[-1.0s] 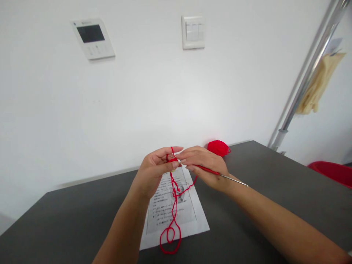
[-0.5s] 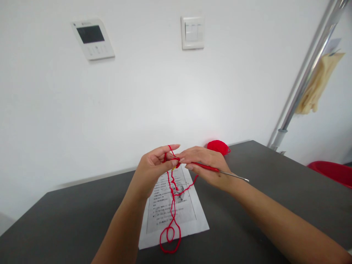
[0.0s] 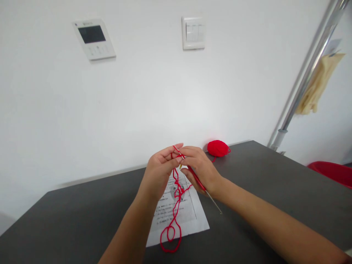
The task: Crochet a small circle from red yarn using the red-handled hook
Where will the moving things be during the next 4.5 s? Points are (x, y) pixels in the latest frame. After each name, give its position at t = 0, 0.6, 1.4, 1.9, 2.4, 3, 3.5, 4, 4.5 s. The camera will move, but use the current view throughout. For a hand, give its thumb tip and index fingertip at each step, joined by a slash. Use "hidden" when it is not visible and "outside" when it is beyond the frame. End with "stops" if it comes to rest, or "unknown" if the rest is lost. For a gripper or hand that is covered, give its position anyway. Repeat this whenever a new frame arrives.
red-handled crochet hook: (197, 180) (209, 172) (217, 166) (219, 168) (220, 167) (217, 177) (225, 176) (224, 177) (220, 175)
small red crochet piece with yellow stitch marker: (180, 159) (176, 164) (164, 164) (170, 162) (172, 162) (175, 163) (178, 162) stops
left hand: (187, 159)/(185, 146) (181, 164)/(184, 150) (165, 166)/(170, 158) (176, 162)/(174, 154) (177, 164)/(178, 157) (182, 164)/(183, 153) (183, 160)/(189, 153) (180, 161)/(186, 152) (184, 160)/(181, 151)
right hand: (180, 170)/(175, 167) (184, 169)/(177, 164) (193, 168)/(187, 166) (194, 166)/(189, 163) (194, 166)/(189, 164) (193, 172)/(186, 168) (194, 169)/(187, 167) stops

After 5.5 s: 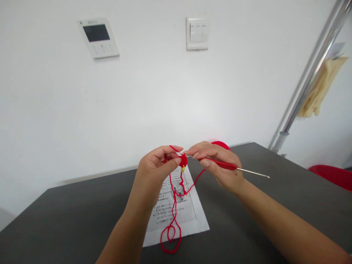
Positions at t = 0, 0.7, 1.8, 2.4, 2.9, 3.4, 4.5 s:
red-handled crochet hook: (222, 164) (226, 161) (232, 182) (235, 162) (228, 185) (217, 188) (208, 168)
small red crochet piece with yellow stitch marker: (183, 161) (180, 165) (181, 162) (182, 163) (184, 159) (185, 160) (177, 153)
left hand: (184, 157)/(182, 151) (180, 161)/(181, 153) (174, 161)/(181, 151) (176, 165)/(182, 165) (182, 159)/(176, 144) (187, 159)/(182, 145) (172, 154)/(177, 148)
right hand: (200, 161)/(193, 161) (206, 163)/(199, 166) (198, 172)/(193, 176) (204, 160)/(199, 164) (196, 176)/(192, 171) (194, 177)/(188, 173) (186, 160)/(181, 160)

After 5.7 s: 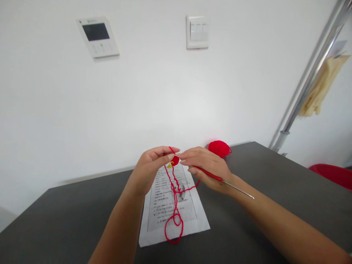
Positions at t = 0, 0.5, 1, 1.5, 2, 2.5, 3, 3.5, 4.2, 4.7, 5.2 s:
red-handled crochet hook: (212, 175) (215, 183) (213, 170) (205, 181) (222, 177) (229, 172) (228, 174) (228, 176) (228, 174) (231, 168) (234, 177)
small red crochet piece with yellow stitch marker: (175, 160) (180, 165) (182, 161) (182, 164) (168, 165) (168, 167) (180, 164) (183, 163) (183, 164) (181, 167) (182, 167)
left hand: (179, 155)/(179, 151) (187, 166)/(187, 150) (186, 159)/(182, 142) (189, 161)/(188, 148) (174, 163)/(181, 147) (169, 164)/(179, 151) (184, 162)/(183, 151) (186, 160)/(184, 150) (184, 162)/(183, 151) (182, 164)/(181, 153) (182, 162)/(180, 153)
right hand: (190, 170)/(180, 167) (189, 176)/(183, 173) (191, 165)/(184, 164) (185, 170)/(181, 165) (193, 174)/(187, 170) (201, 173)/(195, 169) (200, 167)/(196, 166) (195, 169)/(194, 171) (195, 169)/(194, 172) (202, 169)/(199, 173) (201, 172)/(196, 178)

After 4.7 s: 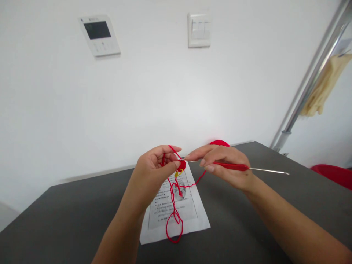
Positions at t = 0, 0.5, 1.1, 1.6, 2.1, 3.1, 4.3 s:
red-handled crochet hook: (232, 166) (235, 175) (228, 191) (228, 178) (228, 179) (207, 170) (209, 153)
small red crochet piece with yellow stitch marker: (181, 165) (182, 165) (180, 162) (184, 163) (187, 158) (173, 150) (175, 160)
left hand: (183, 162)/(181, 152) (183, 161)/(181, 151) (176, 159)/(179, 149) (178, 161)/(187, 154) (186, 156)/(179, 142) (170, 149)/(174, 139) (177, 160)/(178, 153)
right hand: (203, 168)/(200, 171) (202, 170)/(197, 177) (196, 177)/(187, 177) (197, 167)/(190, 170) (197, 170)/(196, 168) (188, 164)/(181, 159) (194, 152)/(190, 152)

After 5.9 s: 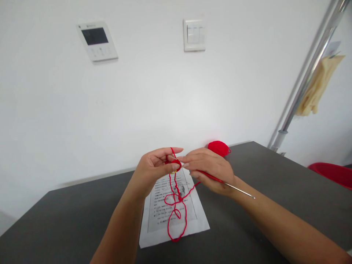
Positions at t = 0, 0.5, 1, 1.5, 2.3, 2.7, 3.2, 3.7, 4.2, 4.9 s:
red-handled crochet hook: (212, 177) (201, 181) (211, 168) (215, 163) (215, 154) (218, 174) (220, 163) (221, 159) (221, 156) (230, 163)
small red crochet piece with yellow stitch marker: (176, 164) (179, 155) (178, 163) (167, 158) (172, 164) (181, 161) (180, 158) (178, 159) (180, 162) (182, 166)
left hand: (181, 165)/(182, 151) (180, 155)/(176, 141) (183, 162)/(187, 152) (167, 157)/(176, 146) (177, 163)/(179, 156) (184, 159)/(187, 154) (182, 157)/(183, 152) (181, 158)/(180, 152) (182, 159)/(181, 151) (184, 162)/(181, 152)
right hand: (191, 175)/(181, 172) (185, 169)/(179, 167) (187, 165)/(181, 164) (193, 161)/(187, 159) (203, 152)/(197, 155) (191, 170)/(189, 169) (196, 161)/(190, 158) (199, 157)/(193, 155) (201, 157)/(193, 154) (203, 163)/(196, 168)

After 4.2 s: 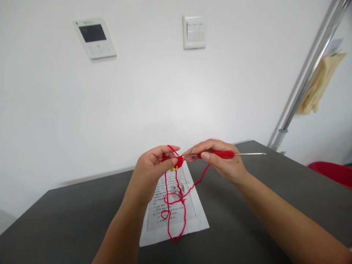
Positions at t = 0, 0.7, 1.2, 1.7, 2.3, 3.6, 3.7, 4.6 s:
red-handled crochet hook: (220, 155) (229, 162) (230, 161) (232, 160) (239, 166) (228, 168) (230, 166) (236, 171)
small red crochet piece with yellow stitch marker: (179, 161) (181, 165) (183, 166) (184, 170) (185, 170) (182, 168) stops
left hand: (181, 158)/(180, 150) (183, 161)/(180, 151) (186, 163)/(181, 151) (186, 167)/(183, 154) (186, 166)/(184, 155) (184, 164)/(182, 149) stops
right hand: (200, 156)/(192, 153) (202, 162)/(196, 167) (206, 161)/(198, 163) (211, 164)/(206, 165) (207, 165)/(201, 172) (200, 169)/(192, 173) (203, 167)/(194, 172) (206, 168)/(199, 178)

